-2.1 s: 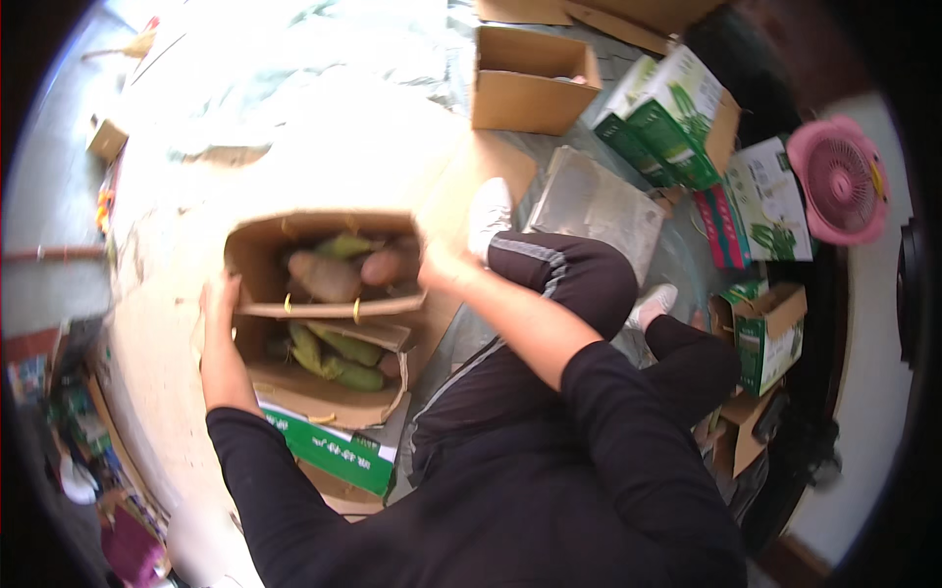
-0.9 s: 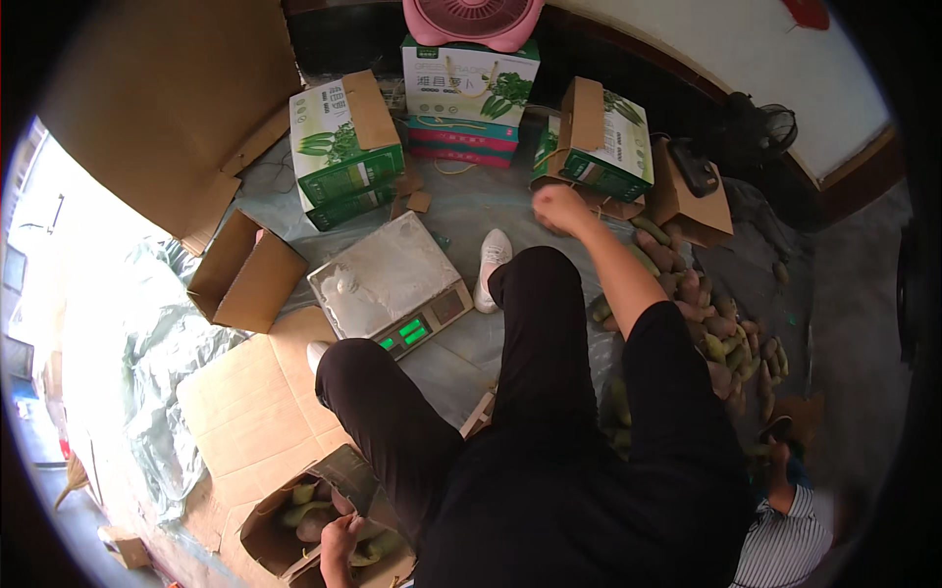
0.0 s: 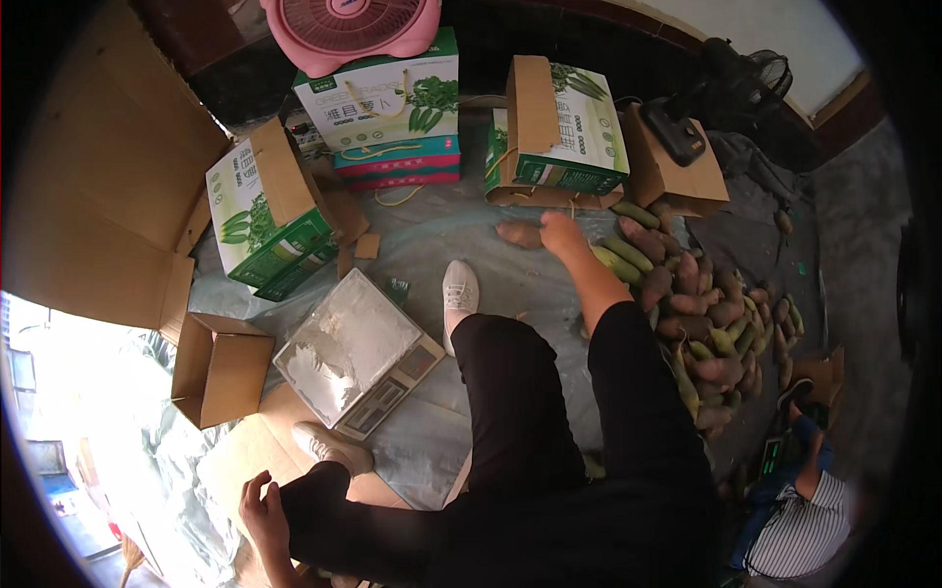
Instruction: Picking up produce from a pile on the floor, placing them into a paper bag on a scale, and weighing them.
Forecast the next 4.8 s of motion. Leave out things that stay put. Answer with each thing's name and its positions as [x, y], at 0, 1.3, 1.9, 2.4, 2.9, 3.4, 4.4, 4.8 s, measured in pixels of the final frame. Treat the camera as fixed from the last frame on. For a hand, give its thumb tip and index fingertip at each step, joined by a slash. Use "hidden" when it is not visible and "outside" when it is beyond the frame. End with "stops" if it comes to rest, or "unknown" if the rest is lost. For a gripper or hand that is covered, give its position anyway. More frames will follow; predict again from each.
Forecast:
paper bag with yellow handles: [567, 125] [592, 163] [445, 193] [301, 304] [317, 350] [321, 356] [327, 356] [320, 363]
left hand: [271, 488]/[267, 479] [270, 481]/[267, 472] [296, 476]/[264, 452] [273, 451]/[259, 444] [294, 443]/[286, 435] [296, 431]/[286, 404] [274, 454]/[259, 427] [277, 453]/[265, 428]
right hand: [545, 230]/[543, 226] [678, 161]/[680, 160] [574, 112]/[594, 111] [388, 188]/[412, 173] [380, 248]/[383, 238] [540, 274]/[539, 267] [662, 400]/[681, 386] [664, 387]/[668, 387]

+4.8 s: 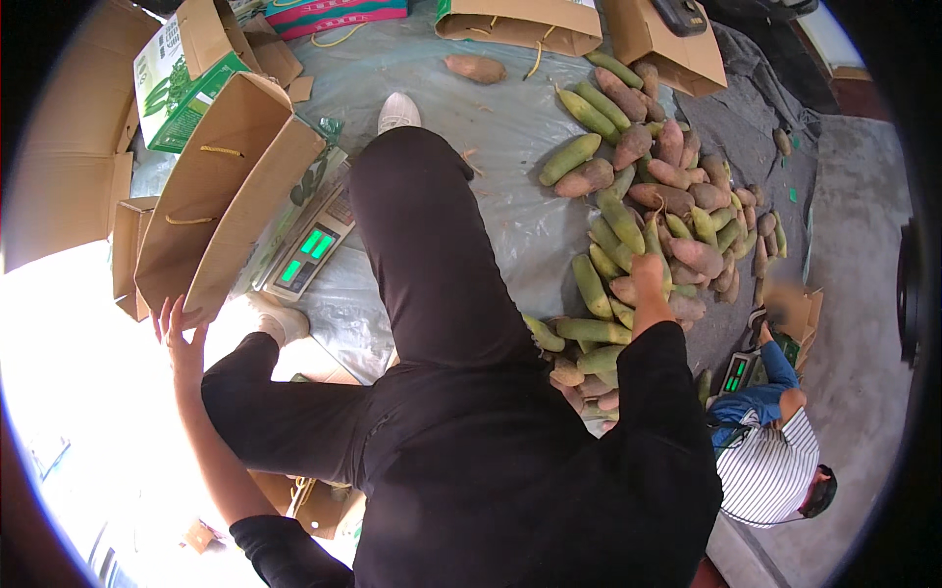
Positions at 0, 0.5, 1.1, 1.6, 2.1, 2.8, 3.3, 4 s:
green radish: [651, 265] [633, 206] [250, 50] [206, 248] hidden hidden hidden hidden
right hand: [640, 264]/[645, 265] [646, 192]/[649, 201] outside [195, 230]/[203, 217] [393, 68]/[398, 63] [621, 280]/[625, 276] [656, 268]/[675, 244] [641, 268]/[646, 252]

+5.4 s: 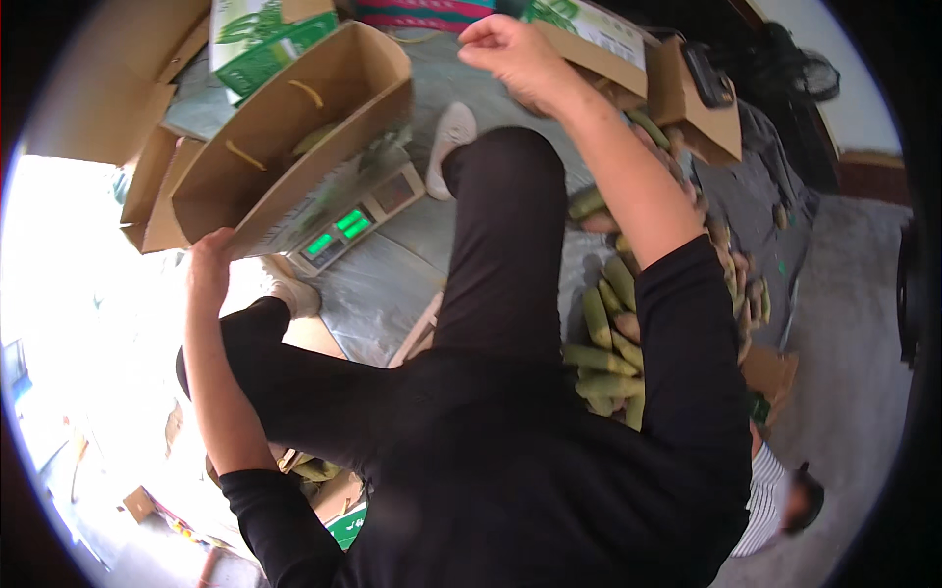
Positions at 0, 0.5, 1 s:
right hand: [466, 57]/[466, 43] [603, 264]/[605, 260] [624, 293]/[637, 271]

